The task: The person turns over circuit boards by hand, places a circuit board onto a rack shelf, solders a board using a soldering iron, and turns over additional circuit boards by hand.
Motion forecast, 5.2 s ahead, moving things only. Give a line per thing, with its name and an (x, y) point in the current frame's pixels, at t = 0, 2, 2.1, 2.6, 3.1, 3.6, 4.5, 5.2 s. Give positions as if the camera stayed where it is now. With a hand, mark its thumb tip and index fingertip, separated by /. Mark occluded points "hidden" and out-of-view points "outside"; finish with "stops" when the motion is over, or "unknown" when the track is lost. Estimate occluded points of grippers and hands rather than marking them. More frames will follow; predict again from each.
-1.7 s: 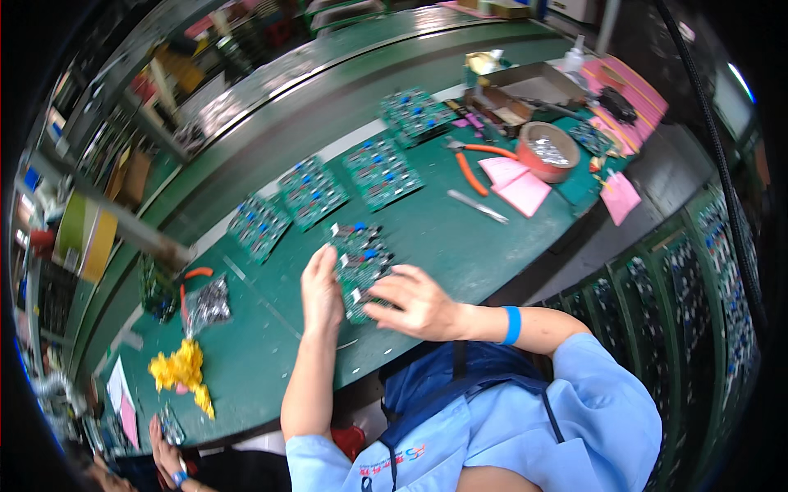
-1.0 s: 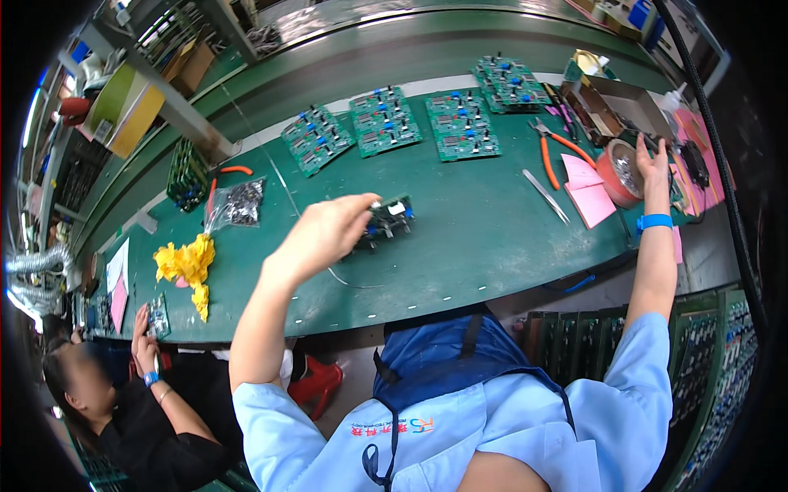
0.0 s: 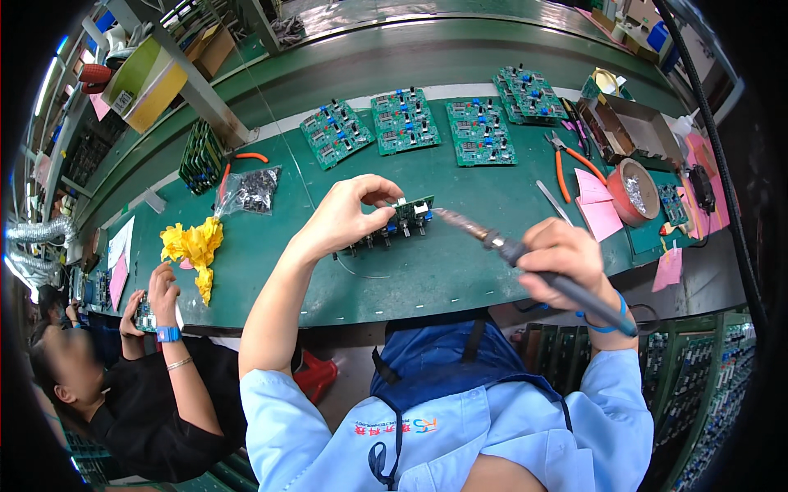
green circuit board with displays: (394, 221) hidden (394, 224) (395, 224) (399, 223) (404, 244) (381, 211) (434, 190)
soldering iron: (536, 271) (477, 280) (478, 280) (493, 282) (519, 272) (568, 260) (561, 253) (677, 151)
right hand: (522, 273)/(529, 260) (474, 277)/(473, 267) (474, 277)/(473, 267) (487, 279)/(488, 268) (508, 268)/(514, 261) (557, 258)/(570, 246) (556, 258)/(568, 248) (691, 165)/(683, 163)

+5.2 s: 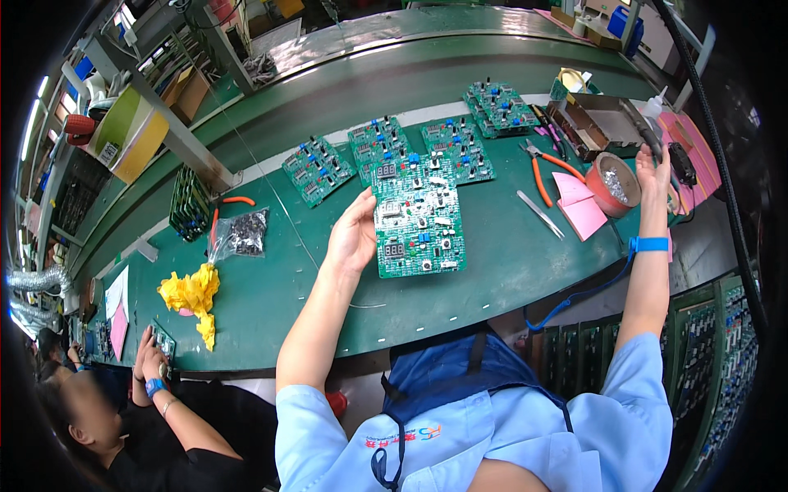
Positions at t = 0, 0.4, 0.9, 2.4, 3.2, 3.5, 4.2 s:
soldering iron: (648, 135) (639, 146) (612, 134) stops
left hand: (372, 198)/(385, 183) (365, 204)/(377, 189) (361, 204)/(372, 188) (372, 216)/(377, 199) stops
right hand: (664, 146)/(656, 145) (658, 146)/(650, 145) (575, 138)/(563, 134) (478, 194)/(460, 204) (481, 194)/(463, 203) (481, 193)/(463, 203) (472, 204)/(461, 207)

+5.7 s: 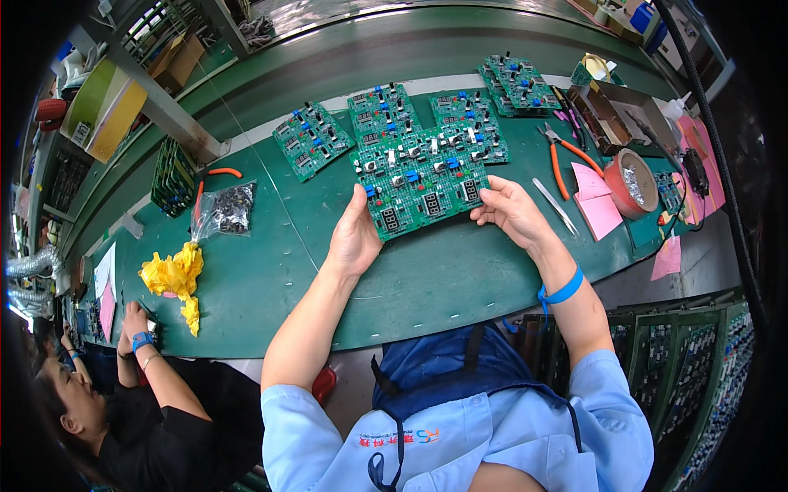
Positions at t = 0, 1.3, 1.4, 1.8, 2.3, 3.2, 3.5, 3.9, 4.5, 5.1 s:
left hand: (357, 184)/(386, 172) (350, 180)/(385, 172) (348, 179)/(383, 171) (345, 179)/(378, 170) (345, 180)/(379, 171) (351, 188)/(375, 173) (357, 188)/(381, 175) (357, 189)/(382, 175) (399, 204)/(403, 186) (405, 209)/(408, 197)
right hand: (481, 190)/(473, 189) (483, 188)/(470, 192) (485, 186)/(470, 190) (492, 178)/(470, 187) (490, 182)/(471, 190) (485, 187)/(468, 193) (488, 186)/(472, 193) (487, 185)/(470, 192) (494, 178)/(475, 183) (493, 177)/(479, 182)

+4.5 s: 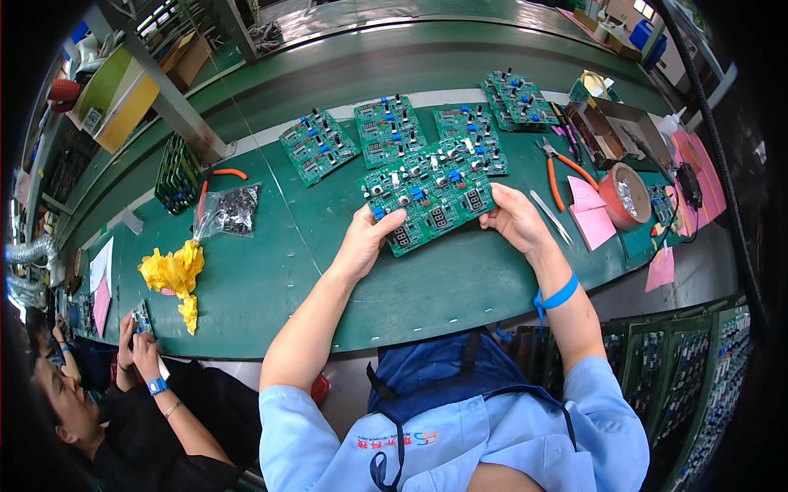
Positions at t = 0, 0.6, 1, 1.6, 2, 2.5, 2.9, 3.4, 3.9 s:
green circuit board with displays: (428, 196) (428, 196) (445, 197) (447, 206) (451, 204) (445, 191) (430, 190) stops
left hand: (403, 210)/(407, 193) (408, 215)/(411, 204) (411, 224)/(417, 205) (416, 231)/(429, 214) (404, 221)/(416, 196) (377, 189)/(402, 181) (381, 196)/(394, 178) (389, 197)/(398, 180) (387, 202)/(398, 183)
right hand: (494, 188)/(476, 192) (493, 187)/(479, 192) (512, 173)/(484, 180) (515, 172)/(483, 185) (514, 180)/(484, 186) (517, 180)/(491, 183) (505, 181)/(479, 180) (462, 229)/(460, 213) (463, 229)/(460, 215)

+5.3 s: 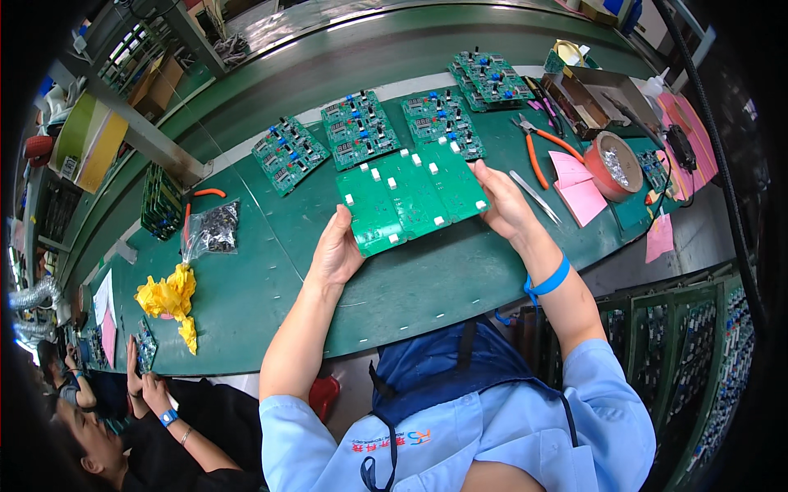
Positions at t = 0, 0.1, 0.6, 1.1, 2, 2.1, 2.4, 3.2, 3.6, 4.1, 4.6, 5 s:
green circuit board with displays: (412, 197) (415, 200) (413, 203) (408, 199) (412, 202) (412, 201) (416, 201) (409, 196) (413, 203) (677, 435) hidden outside
left hand: (341, 202)/(373, 190) (343, 205)/(377, 192) (357, 217)/(374, 191) (345, 206)/(368, 191) stops
right hand: (481, 160)/(456, 168) (477, 167)/(454, 174) (473, 170)/(454, 169) (472, 170)/(451, 170) (479, 161)/(465, 166) (485, 154)/(470, 156) (471, 168)/(451, 164) (468, 240)/(459, 202) (498, 236)/(472, 220) unknown

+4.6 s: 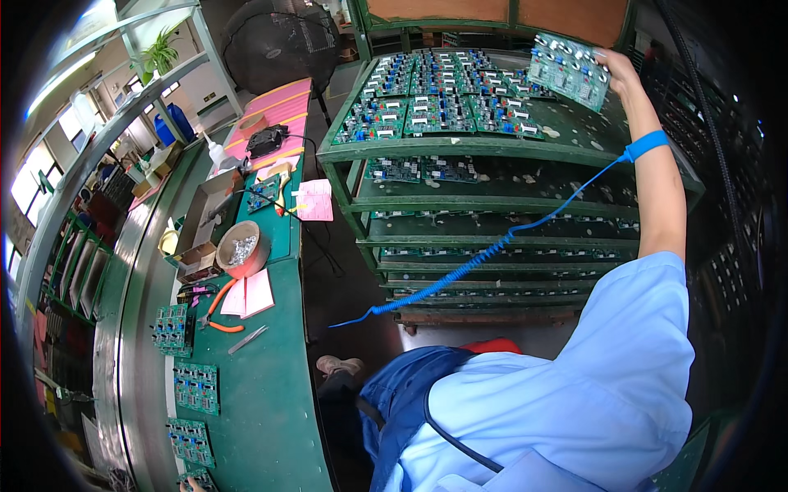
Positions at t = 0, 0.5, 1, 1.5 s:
green circuit board with displays: (569, 71) (584, 127) (563, 122) hidden
left hand: (189, 475)/(185, 482) (176, 460)/(179, 469) (162, 431)/(170, 431) (183, 471)/(186, 464)
right hand: (588, 53)/(582, 49) (606, 118)/(609, 124) (572, 122)/(575, 119) (604, 111)/(603, 114)

